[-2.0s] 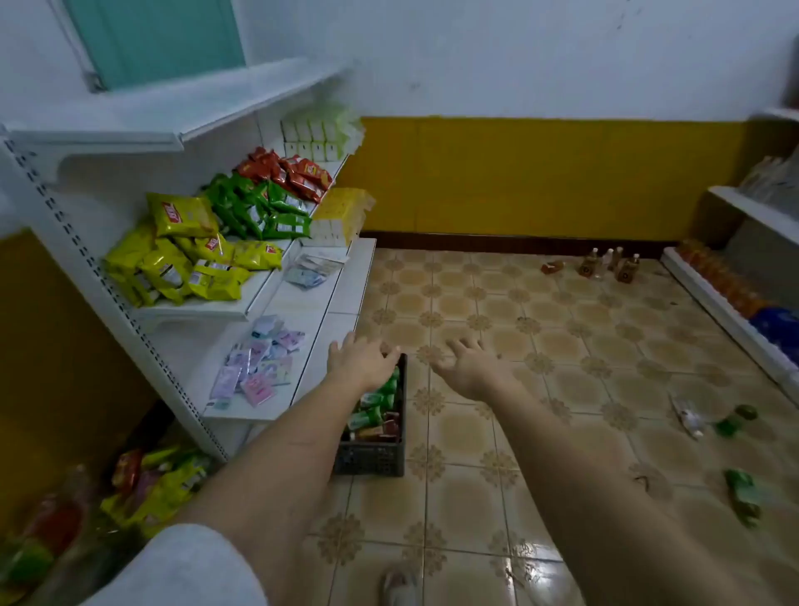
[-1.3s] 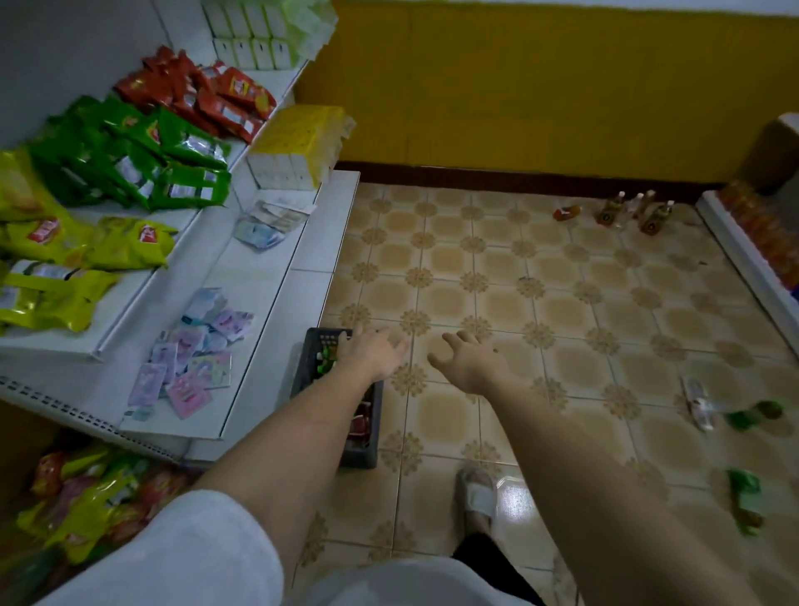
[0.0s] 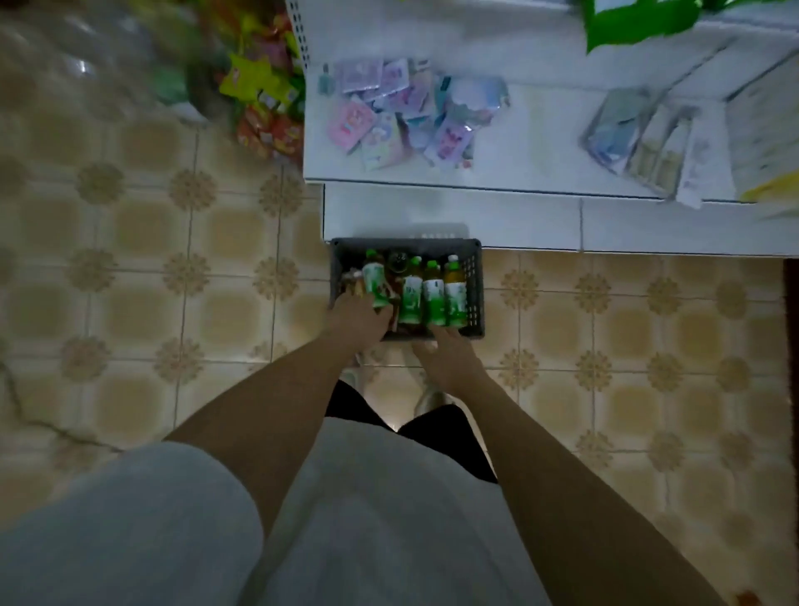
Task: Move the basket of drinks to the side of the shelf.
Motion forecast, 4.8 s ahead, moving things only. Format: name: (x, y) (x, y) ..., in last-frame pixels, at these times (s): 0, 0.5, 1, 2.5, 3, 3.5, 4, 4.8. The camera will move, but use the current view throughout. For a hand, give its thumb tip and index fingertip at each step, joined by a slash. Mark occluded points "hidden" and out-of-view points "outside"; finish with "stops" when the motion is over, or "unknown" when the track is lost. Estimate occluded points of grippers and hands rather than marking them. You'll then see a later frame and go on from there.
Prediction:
dark grey plastic basket of drinks: (407, 289) (407, 289) (406, 289) (529, 465) outside outside outside outside
green tea bottle with green cap: (412, 292) (412, 292) (410, 294) (605, 529) outside outside outside outside
green tea bottle with green cap: (434, 295) (434, 295) (430, 294) (652, 573) outside outside outside outside
green tea bottle with green cap: (457, 295) (457, 295) (449, 295) outside outside outside outside outside
green tea bottle with green cap: (397, 262) (397, 262) (399, 265) (652, 436) outside outside outside outside
green tea bottle with green cap: (375, 280) (375, 280) (375, 285) (532, 432) outside outside outside outside
left hand: (389, 303)/(373, 313) (360, 300)/(349, 304) (327, 277)/(339, 289) (454, 284)/(421, 348) (653, 483)/(560, 499) outside outside outside
right hand: (414, 341)/(431, 322) (465, 316)/(474, 317) (477, 268)/(465, 289) outside outside outside outside outside

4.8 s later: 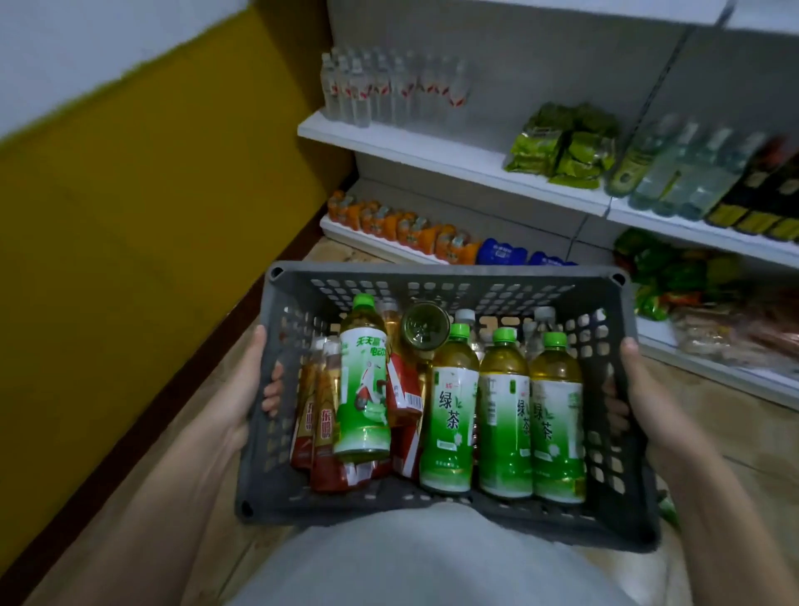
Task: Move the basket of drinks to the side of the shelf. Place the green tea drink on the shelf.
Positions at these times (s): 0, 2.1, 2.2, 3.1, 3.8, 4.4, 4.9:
dark grey plastic basket of drinks: (448, 402) (442, 283) stops
green tea bottle with green cap: (451, 412) (443, 284) (444, 286) (446, 293) (431, 292) (432, 297) (457, 255)
green tea bottle with green cap: (506, 416) (459, 296) (460, 298) (462, 294) (461, 296) (461, 310) (479, 269)
green tea bottle with green cap: (557, 420) (474, 303) (475, 304) (474, 298) stops
green tea bottle with green cap: (424, 327) (445, 271) stops
green tea bottle with green cap: (363, 380) (423, 274) stops
left hand: (265, 323)/(275, 377) (398, 255)/(398, 269) (399, 258)/(395, 262) (428, 289)/(428, 290) (442, 283)/(435, 283) (443, 284)/(436, 291) (464, 237)/(469, 256)
right hand: (624, 336)/(612, 392) (497, 286)/(485, 298) (497, 288)/(496, 302) (432, 293)/(441, 302) (455, 282)/(458, 290) (448, 297)/(468, 302) (475, 247)/(472, 254)

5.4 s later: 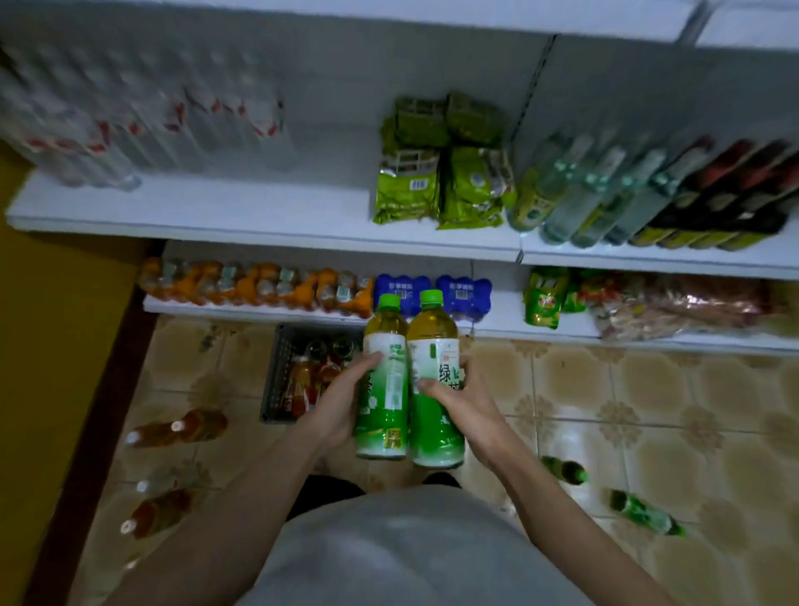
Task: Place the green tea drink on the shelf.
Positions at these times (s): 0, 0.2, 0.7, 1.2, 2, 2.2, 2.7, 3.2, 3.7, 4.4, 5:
green tea bottle with green cap: (385, 379) (399, 369) (442, 344) outside outside outside outside outside outside outside outside
green tea bottle with green cap: (436, 381) (458, 373) (519, 380) outside outside outside outside outside outside outside outside
left hand: (386, 359)/(397, 358) (409, 348)/(406, 326) (480, 302)/(479, 272) outside outside outside outside outside outside outside outside
right hand: (414, 385)/(440, 364) (425, 377)/(456, 349) (532, 327)/(530, 309) outside outside outside outside outside outside outside outside

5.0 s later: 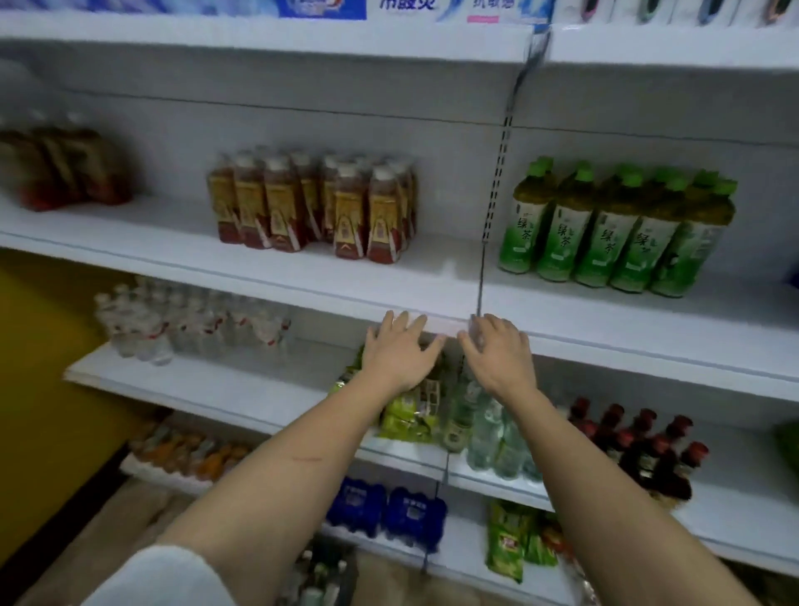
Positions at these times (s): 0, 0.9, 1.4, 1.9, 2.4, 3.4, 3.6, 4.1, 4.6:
green tea bottle with green cap: hidden outside outside outside outside outside outside (209, 558) (159, 536)
green tea bottle with green cap: hidden hidden (267, 557) (267, 557) (267, 557) (269, 563) (264, 558) (248, 519) (199, 527)
left hand: (441, 334)/(422, 312) (246, 499)/(230, 485) (254, 569)/(242, 568) outside (270, 578)/(267, 588) (236, 577)/(238, 596) (236, 565)/(242, 581) (215, 512)/(234, 531) (159, 484)/(201, 506)
right hand: (462, 332)/(474, 318) (271, 523)/(291, 506) (265, 585)/(282, 572) outside outside (273, 561)/(273, 570) (268, 562)/(266, 573) (247, 573)/(248, 550) outside/(203, 537)

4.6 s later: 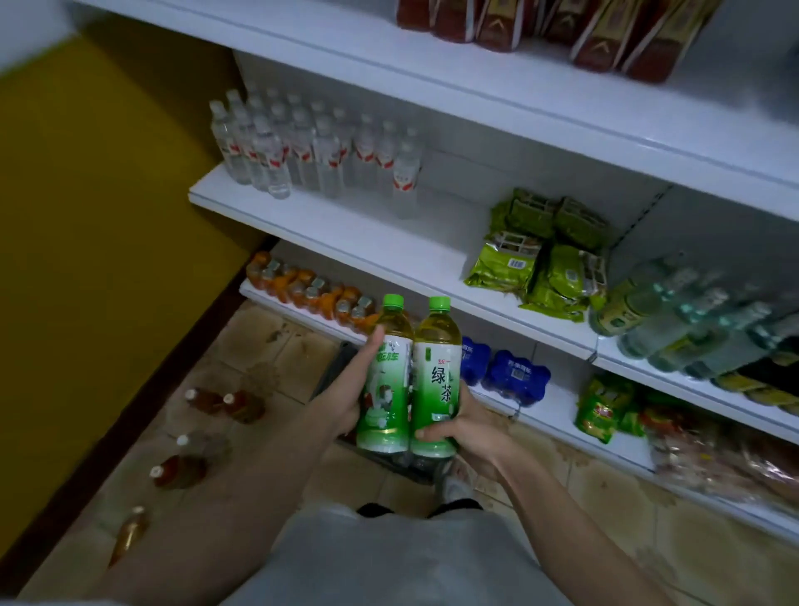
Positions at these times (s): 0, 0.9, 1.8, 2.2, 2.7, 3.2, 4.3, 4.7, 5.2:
green tea bottle with green cap: (387, 376) (508, 390) outside outside outside outside outside stops
green tea bottle with green cap: (436, 379) (578, 416) outside outside outside outside outside stops
left hand: (387, 330)/(418, 355) (531, 342)/(543, 374) outside outside outside outside (764, 288)/(723, 244) (491, 327)/(464, 300) (368, 396)/(358, 394)
right hand: (414, 450)/(424, 383) (580, 405)/(557, 397) outside outside outside outside outside (525, 332)/(545, 312) (407, 422)/(425, 409)

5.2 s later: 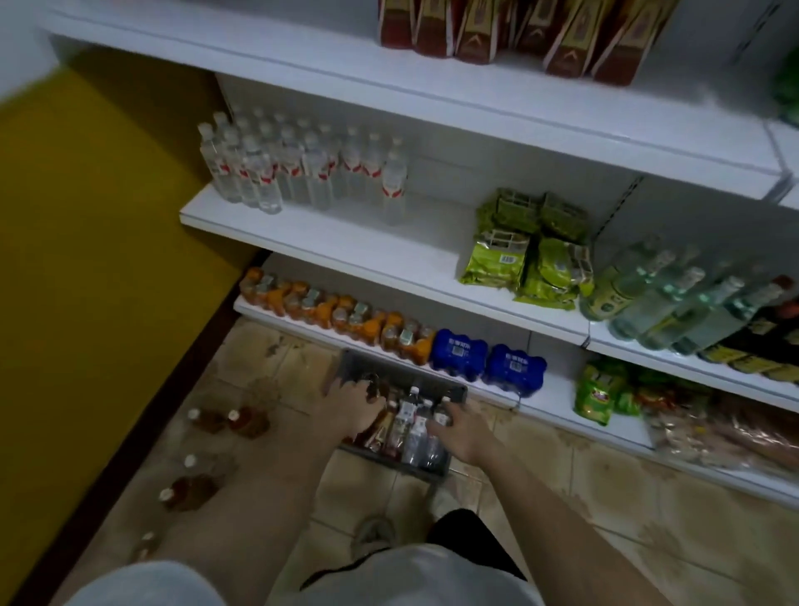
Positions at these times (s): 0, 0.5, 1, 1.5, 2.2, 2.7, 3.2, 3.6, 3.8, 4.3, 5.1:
green tea bottle with green cap: hidden (369, 380) (369, 380) (364, 377) (398, 379) (436, 373) (494, 402) (621, 435) (760, 440) outside outside
left hand: (383, 395)/(372, 395) (401, 408)/(388, 406) (361, 401)/(356, 400) (336, 407)/(339, 403) (388, 345)/(403, 366) (446, 333)/(439, 337) (526, 361)/(512, 345) (706, 403)/(635, 348) outside/(798, 356) outside outside
right hand: (423, 416)/(437, 403) (418, 427)/(431, 426) (371, 404)/(380, 405) (355, 375)/(376, 372) (420, 392)/(393, 403) (430, 391)/(426, 390) (483, 429)/(483, 420) (608, 463)/(597, 445) (740, 463)/(731, 448) outside outside

